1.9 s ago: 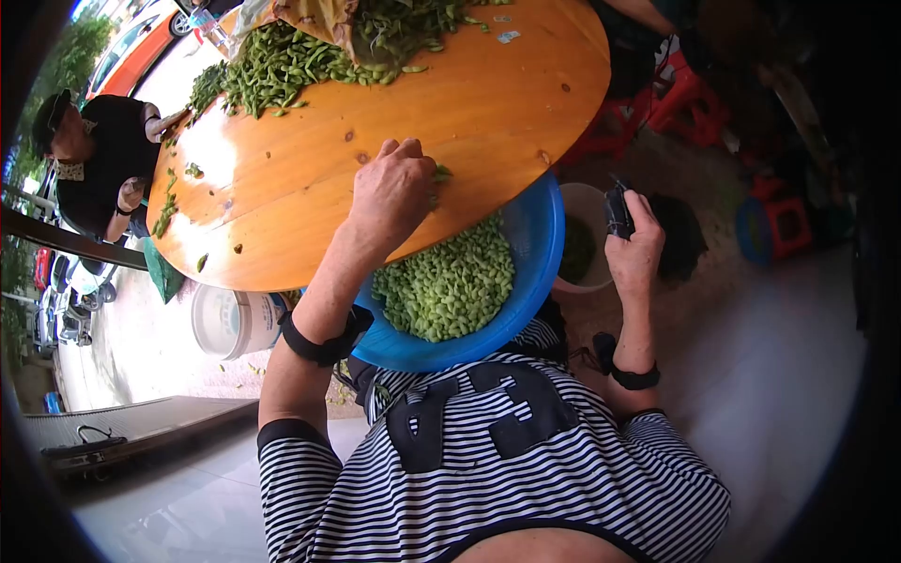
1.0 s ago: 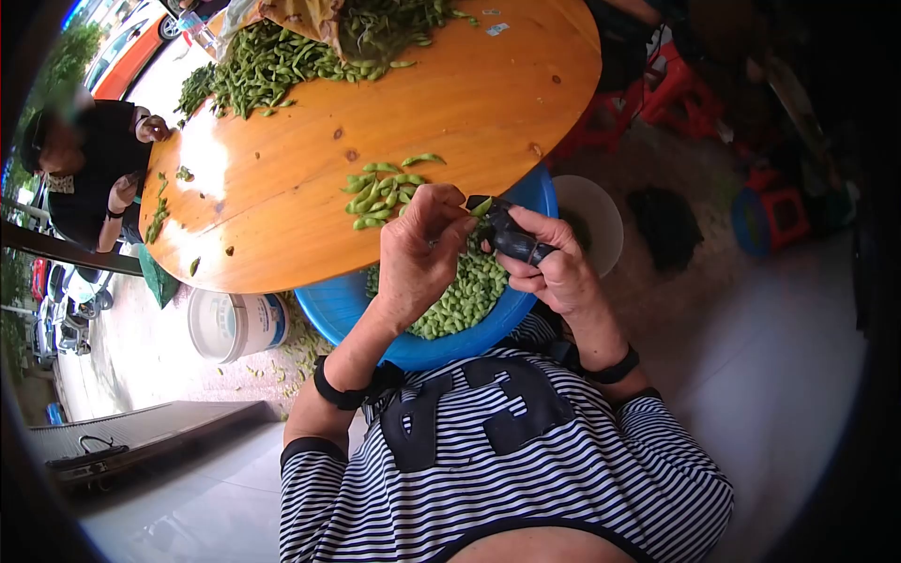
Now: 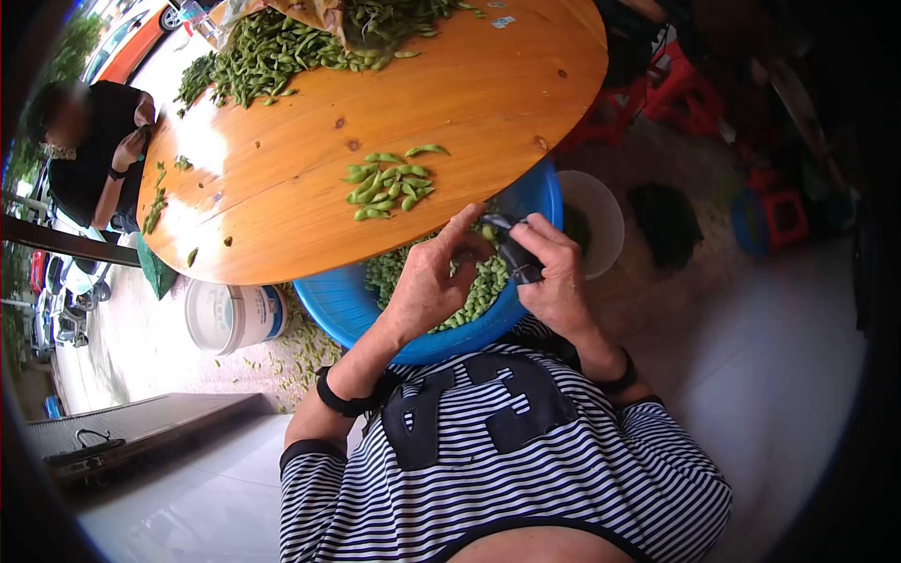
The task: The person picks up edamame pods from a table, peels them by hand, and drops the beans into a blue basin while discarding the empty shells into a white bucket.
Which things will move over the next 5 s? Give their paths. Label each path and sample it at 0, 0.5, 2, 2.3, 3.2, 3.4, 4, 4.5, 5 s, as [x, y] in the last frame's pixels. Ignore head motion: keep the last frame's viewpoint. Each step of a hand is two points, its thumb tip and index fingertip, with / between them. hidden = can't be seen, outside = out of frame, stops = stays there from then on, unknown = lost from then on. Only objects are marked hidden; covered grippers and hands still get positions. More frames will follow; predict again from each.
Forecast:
black handheld shelling tool: [515, 253] [615, 217] [507, 257] [498, 266] [552, 227] [503, 251] [509, 246] [506, 253] [498, 249]
green edamame pod: hidden hidden [373, 212] [373, 212] [383, 207] [454, 225] [478, 234] [475, 238] [464, 233]
left hand: [463, 257]/[481, 218] [415, 212]/[409, 202] [465, 242]/[466, 269] [463, 243]/[478, 250] [374, 222]/[372, 211] [445, 236]/[450, 242] [467, 241]/[467, 245] [476, 254]/[464, 245] [449, 228]/[457, 232]
right hand: [517, 259]/[507, 232] [615, 223]/[617, 194] [513, 270]/[491, 244] [500, 270]/[485, 240] [548, 230]/[536, 204] [511, 275]/[480, 238] [524, 260]/[491, 237] [512, 270]/[490, 243] [505, 269]/[484, 240]

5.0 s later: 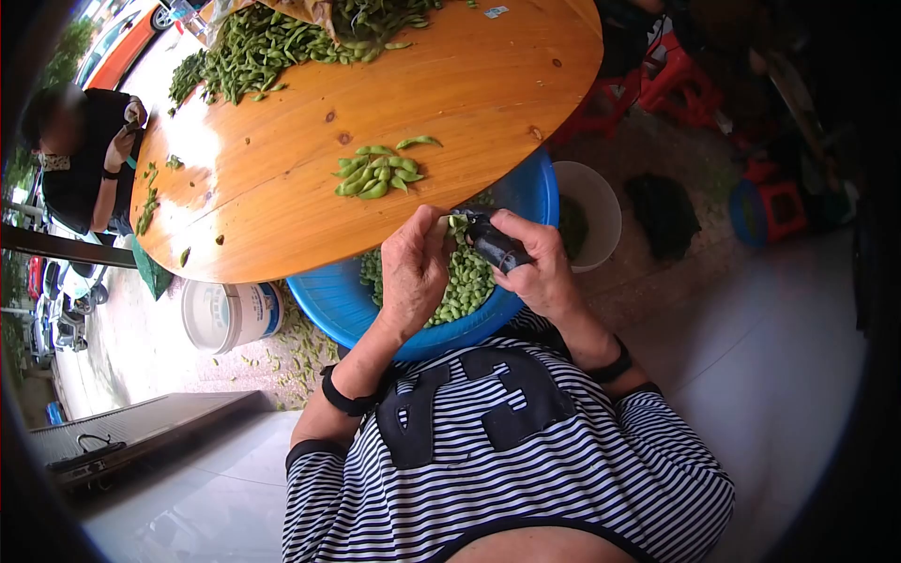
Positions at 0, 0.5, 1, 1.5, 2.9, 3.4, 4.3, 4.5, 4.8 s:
black handheld shelling tool: [493, 242] [497, 236] [494, 237] [504, 229] [631, 198] [515, 220] [497, 256] stops
left hand: [442, 221]/[450, 225] [454, 237]/[455, 242] [460, 239]/[458, 246] [462, 242]/[456, 249] [371, 197]/[369, 190] [382, 209]/[376, 199] [460, 249]/[447, 251] [457, 258]/[445, 257] [458, 262]/[450, 270]
right hand: [500, 263]/[477, 234] [499, 258]/[475, 219] [488, 241]/[474, 213] [512, 242]/[484, 212] [633, 205]/[636, 175] [517, 226]/[496, 200] [498, 270]/[478, 239] [511, 276]/[472, 255] [512, 269]/[488, 231]

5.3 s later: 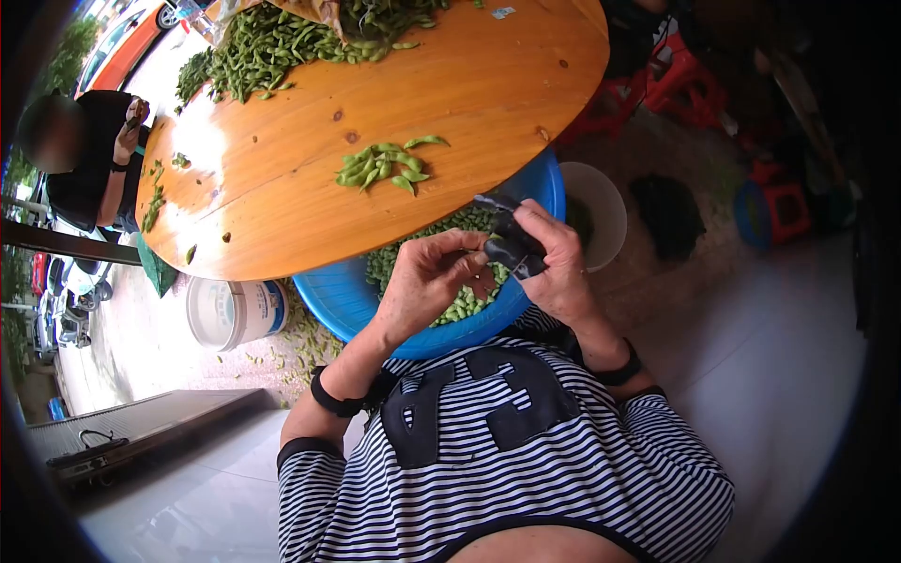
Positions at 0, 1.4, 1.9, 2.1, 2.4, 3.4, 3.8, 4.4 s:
black handheld shelling tool: [512, 242] [496, 229] [494, 238] [506, 226] [529, 225] [503, 235] [505, 238] [541, 217]
green edamame pod: hidden [418, 177] [418, 177] [418, 177] [418, 177] [463, 211] [472, 217] hidden
left hand: [483, 255]/[490, 250] [462, 216]/[462, 224] [460, 226]/[463, 243] [452, 241]/[448, 245] [454, 250]/[454, 248] [464, 227]/[448, 227] [467, 232]/[457, 230] [448, 248]/[457, 231]
right hand: [508, 250]/[501, 215] [502, 242]/[479, 227] [496, 253]/[476, 233] [505, 242]/[484, 207] [519, 236]/[509, 208] [513, 257]/[483, 237] [515, 252]/[490, 246] [547, 234]/[529, 200]

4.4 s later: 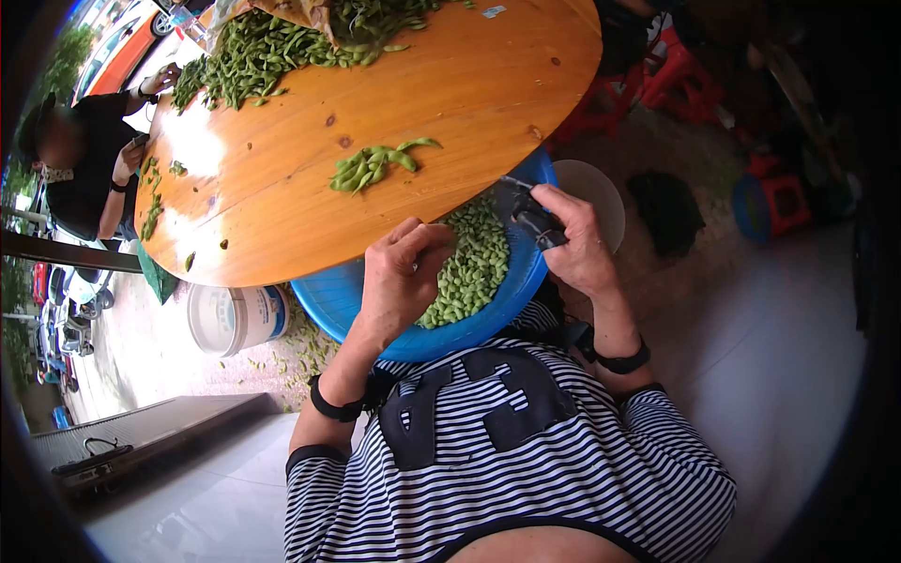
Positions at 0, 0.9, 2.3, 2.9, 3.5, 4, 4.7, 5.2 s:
black handheld shelling tool: [535, 217] [627, 188] [508, 234] [504, 252] [497, 251] [495, 241] [502, 244] [486, 251]
green edamame pod: hidden hidden [474, 211] [462, 234] [454, 229] [454, 222] [460, 230] [454, 224]
left hand: [442, 250]/[450, 233] [395, 168]/[407, 150] [457, 232]/[452, 230] [478, 243]/[466, 229] [452, 233]/[475, 223] [450, 231]/[473, 232] [454, 241]/[472, 257] [440, 230]/[447, 260]
right hand: [541, 233]/[522, 200] [626, 187]/[631, 163] [515, 246]/[489, 243] [495, 269]/[472, 241] [498, 262]/[484, 234] [499, 255]/[480, 232] [514, 256]/[486, 244] [489, 261]/[474, 237]

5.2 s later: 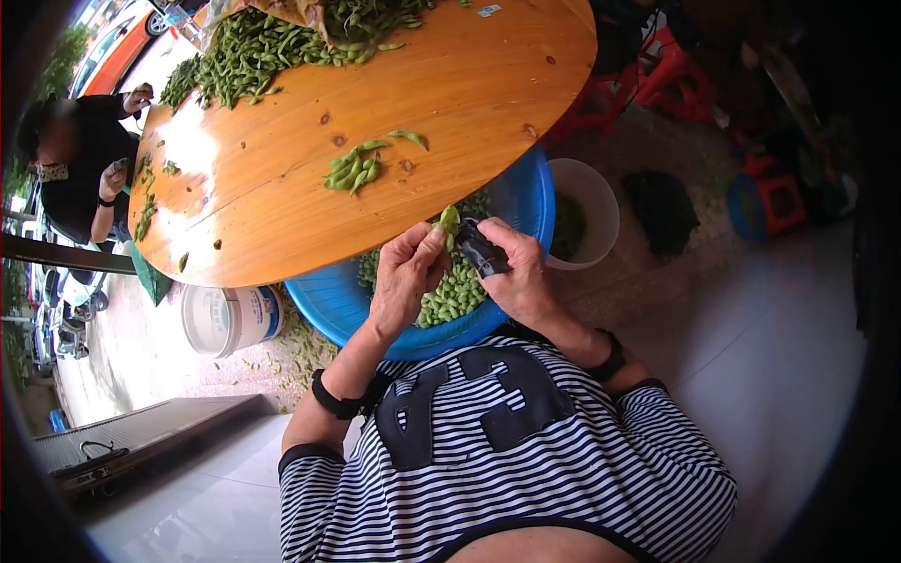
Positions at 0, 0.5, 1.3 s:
black handheld shelling tool: [481, 249] [482, 253] [624, 200]
left hand: [435, 229]/[442, 259] [436, 241]/[446, 235] [395, 166]/[405, 153]
right hand: [485, 260]/[469, 235] [484, 258]/[473, 237] [624, 208]/[629, 175]

